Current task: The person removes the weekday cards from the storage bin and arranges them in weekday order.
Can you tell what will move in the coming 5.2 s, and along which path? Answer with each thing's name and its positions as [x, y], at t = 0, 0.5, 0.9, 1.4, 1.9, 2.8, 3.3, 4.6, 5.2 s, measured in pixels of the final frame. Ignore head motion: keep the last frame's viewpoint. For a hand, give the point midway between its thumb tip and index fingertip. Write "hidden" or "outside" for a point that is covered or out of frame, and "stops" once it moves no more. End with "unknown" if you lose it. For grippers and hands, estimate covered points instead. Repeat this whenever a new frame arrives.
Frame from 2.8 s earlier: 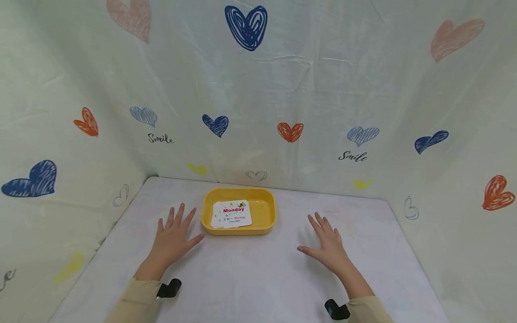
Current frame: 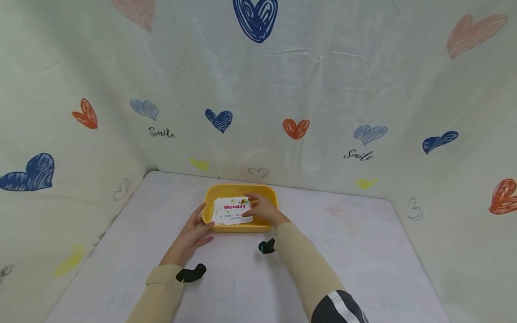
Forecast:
white Monday card: [234, 210] [235, 210] [235, 210] [236, 210] [238, 209] [238, 208] [240, 201] [283, 203] [297, 209]
right hand: [239, 206] [239, 209] [241, 208] [243, 209] [245, 206] [245, 202] [249, 194] [294, 197] [309, 204]

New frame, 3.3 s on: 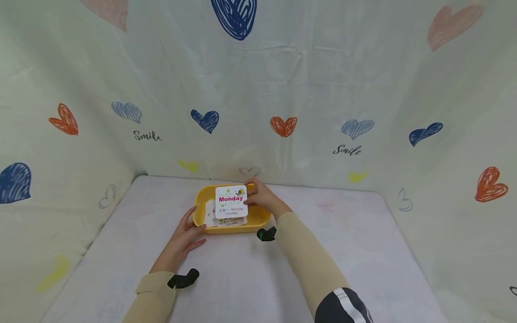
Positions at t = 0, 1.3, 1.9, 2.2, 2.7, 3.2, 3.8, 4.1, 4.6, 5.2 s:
white Monday card: [231, 202] [274, 202] [289, 207] [288, 211] stops
right hand: [240, 194] [286, 195] [301, 201] [299, 206] [297, 206] [298, 208] [293, 204] [283, 202] [263, 201] [244, 205]

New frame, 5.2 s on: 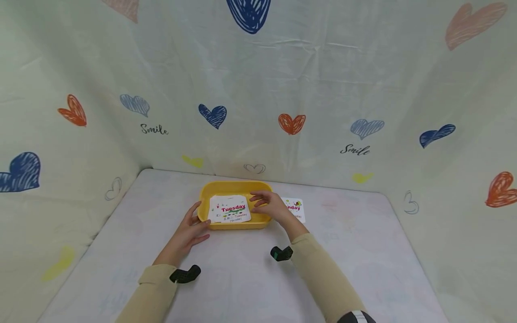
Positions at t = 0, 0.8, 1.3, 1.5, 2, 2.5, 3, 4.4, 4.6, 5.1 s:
white Tuesday card: [233, 209] [233, 209] [232, 209] [232, 208] [232, 208] [232, 209] [229, 210] [226, 200] [228, 191] [237, 189]
right hand: [249, 202] [239, 205] [237, 207] [237, 208] [238, 208] [240, 208] [240, 211] [239, 202] [241, 196] [251, 193]

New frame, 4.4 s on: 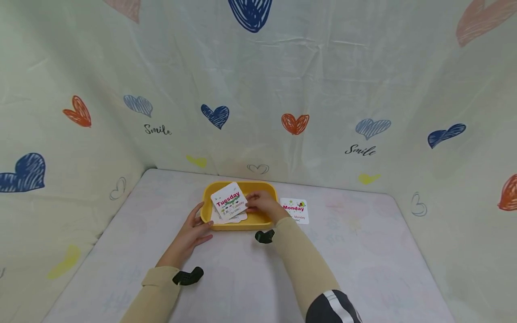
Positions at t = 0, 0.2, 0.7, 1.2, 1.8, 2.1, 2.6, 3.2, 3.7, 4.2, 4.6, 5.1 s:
white Tuesday card: [229, 200] [231, 192] [240, 189] [254, 188] [280, 191] [291, 196] [306, 205] [321, 211] [328, 215] stops
right hand: [242, 203] [244, 197] [254, 194] [267, 194] [293, 200] [305, 205] [320, 213] [335, 218] [343, 221] stops

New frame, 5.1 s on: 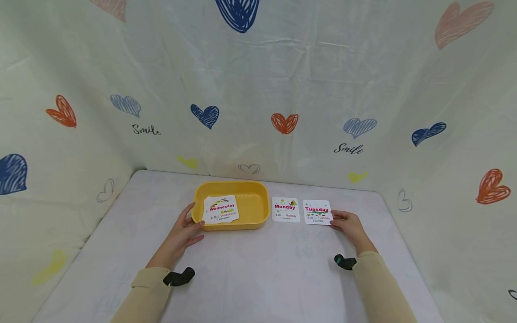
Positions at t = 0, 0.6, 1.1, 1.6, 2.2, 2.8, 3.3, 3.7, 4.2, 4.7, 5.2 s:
right hand: [331, 219] [333, 217] [312, 213] [290, 211] [265, 209] [245, 209] [235, 207] [230, 207] [230, 208] [228, 211] [227, 213]

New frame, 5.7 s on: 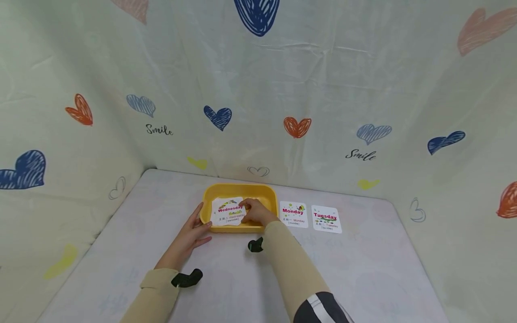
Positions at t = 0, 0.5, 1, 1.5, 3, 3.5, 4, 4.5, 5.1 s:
white Wednesday card: [230, 211] [230, 211] [230, 210] [230, 210] [228, 209] [228, 204] [241, 199] [256, 204] [280, 209]
right hand: [236, 215] [237, 214] [237, 213] [240, 211] [238, 213] [239, 206] [253, 202] [270, 207] [294, 214]

